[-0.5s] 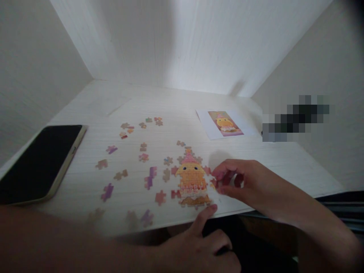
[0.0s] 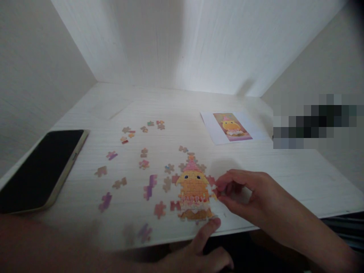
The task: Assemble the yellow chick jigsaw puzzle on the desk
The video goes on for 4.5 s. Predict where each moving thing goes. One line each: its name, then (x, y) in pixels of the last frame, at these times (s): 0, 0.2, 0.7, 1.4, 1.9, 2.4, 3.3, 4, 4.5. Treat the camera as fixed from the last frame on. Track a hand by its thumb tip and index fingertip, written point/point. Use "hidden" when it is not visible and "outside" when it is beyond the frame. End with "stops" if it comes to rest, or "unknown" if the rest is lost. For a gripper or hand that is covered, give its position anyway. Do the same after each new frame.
yellow-orange jigsaw piece: (216, 193) (217, 192) (211, 181) (210, 180) (211, 179) (209, 179) (192, 183) (199, 184) (198, 183)
left hand: outside outside (227, 270)/(226, 269) (225, 270)/outside (223, 270)/outside (224, 272)/outside (215, 268)/(219, 239) outside/(217, 233) outside/(229, 267)
right hand: (220, 196)/(218, 197) (220, 193)/(219, 194) (220, 185)/(212, 185) (218, 181)/(211, 183) (217, 183)/(211, 183) (218, 182)/(211, 182) (201, 185)/(193, 187) (201, 189)/(193, 186) (192, 194)/(190, 176)

